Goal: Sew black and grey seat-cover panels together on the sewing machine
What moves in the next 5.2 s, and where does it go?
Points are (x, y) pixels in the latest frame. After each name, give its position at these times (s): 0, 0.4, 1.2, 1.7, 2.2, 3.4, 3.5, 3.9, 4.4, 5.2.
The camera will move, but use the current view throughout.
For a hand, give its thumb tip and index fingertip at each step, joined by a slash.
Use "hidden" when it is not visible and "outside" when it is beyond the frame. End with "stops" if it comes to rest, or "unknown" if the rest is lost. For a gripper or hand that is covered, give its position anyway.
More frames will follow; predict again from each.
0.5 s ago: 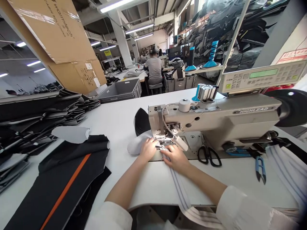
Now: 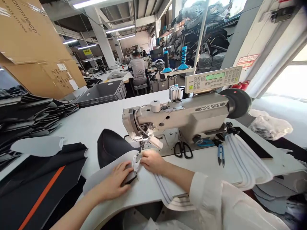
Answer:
small curved grey and black panel: (113, 163) (114, 161) (110, 161) (109, 160) (111, 162) (123, 180) (127, 183) (114, 178) (122, 202) (118, 182)
large black panel with orange stripe: (43, 188) (43, 188) (43, 188) (43, 188) (43, 188) (84, 174) (84, 181) (87, 192) (80, 196) (96, 198)
white fabric strip with blue stripes: (166, 194) (162, 187) (151, 181) (152, 180) (156, 191) (156, 191) (156, 191) hidden hidden hidden
black-handled scissors: (182, 147) (182, 147) (167, 167) (163, 170) (181, 153) (181, 147) stops
left hand: (127, 185)/(135, 174) (143, 168)/(141, 168) (133, 162)/(134, 163) (135, 164)/(135, 166) (136, 163)/(137, 162) (114, 168)/(115, 172) (113, 159)/(114, 159) (108, 148)/(110, 148) (117, 164)/(118, 165) (126, 160)/(132, 157)
right hand: (142, 165)/(140, 165) (179, 158)/(179, 150) (162, 172)/(154, 160) (153, 169)/(147, 164) (177, 153)/(174, 147) (135, 172)/(131, 169) (134, 171)/(131, 168) (127, 178)/(125, 166) (132, 172)/(128, 167) (139, 175)/(133, 162)

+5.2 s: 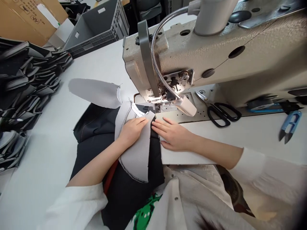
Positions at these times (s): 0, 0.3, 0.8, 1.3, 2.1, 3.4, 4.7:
small curved grey and black panel: (135, 144) (137, 141) (144, 140) (146, 140) (148, 137) (148, 127) hidden
large black panel with orange stripe: (113, 166) (113, 163) (115, 162) (120, 159) (121, 163) (121, 161) (121, 144)
left hand: (142, 124)/(149, 120) (146, 120)/(154, 113) (155, 115)/(155, 116) (157, 113)/(157, 115) (157, 111)/(158, 112) (155, 126)/(163, 118) unknown
right hand: (158, 141)/(151, 127) (157, 151)/(149, 140) (160, 143)/(155, 140) (163, 140)/(159, 137) (163, 138)/(159, 134) (164, 147)/(158, 142) outside

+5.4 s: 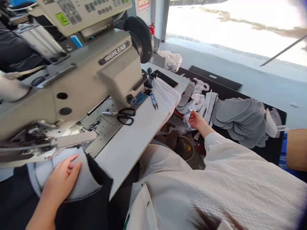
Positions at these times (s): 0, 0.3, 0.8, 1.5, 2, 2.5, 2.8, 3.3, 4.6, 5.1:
small curved grey and black panel: (67, 174) (64, 174) (53, 171) (62, 170) (59, 168) (55, 165) (51, 161) (53, 160) (47, 159) (22, 155)
large black panel with orange stripe: (62, 211) (62, 211) (62, 211) outside outside (35, 217) (30, 222) outside outside outside
white strip with black edge: (194, 118) (168, 98) (91, 171) (82, 164) (82, 158) (77, 152) (76, 150) (74, 149) (74, 150) (73, 146)
left hand: (77, 162)/(79, 159) (80, 163)/(81, 155) (78, 168)/(85, 157) (77, 161)/(77, 149) (78, 158)/(77, 147) (81, 155)/(79, 150) (78, 152)/(76, 157) (74, 162)/(62, 162) (73, 160)/(77, 157) (70, 152)/(72, 150)
right hand: (190, 108)/(189, 111) (159, 118)/(165, 121) (88, 153)/(94, 152) (93, 166)/(90, 171) (93, 162)/(91, 167) (90, 162)/(92, 161) (89, 161)/(90, 156) (85, 157)/(90, 158) (90, 152)/(91, 152) (85, 151)/(81, 149)

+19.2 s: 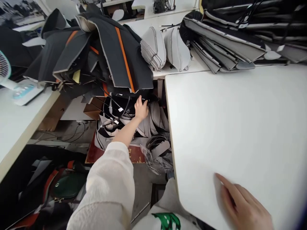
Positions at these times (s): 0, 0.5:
black cable tie with white tag: (145, 102) (138, 101)
left hand: (145, 108)/(146, 101) (126, 119)/(125, 118)

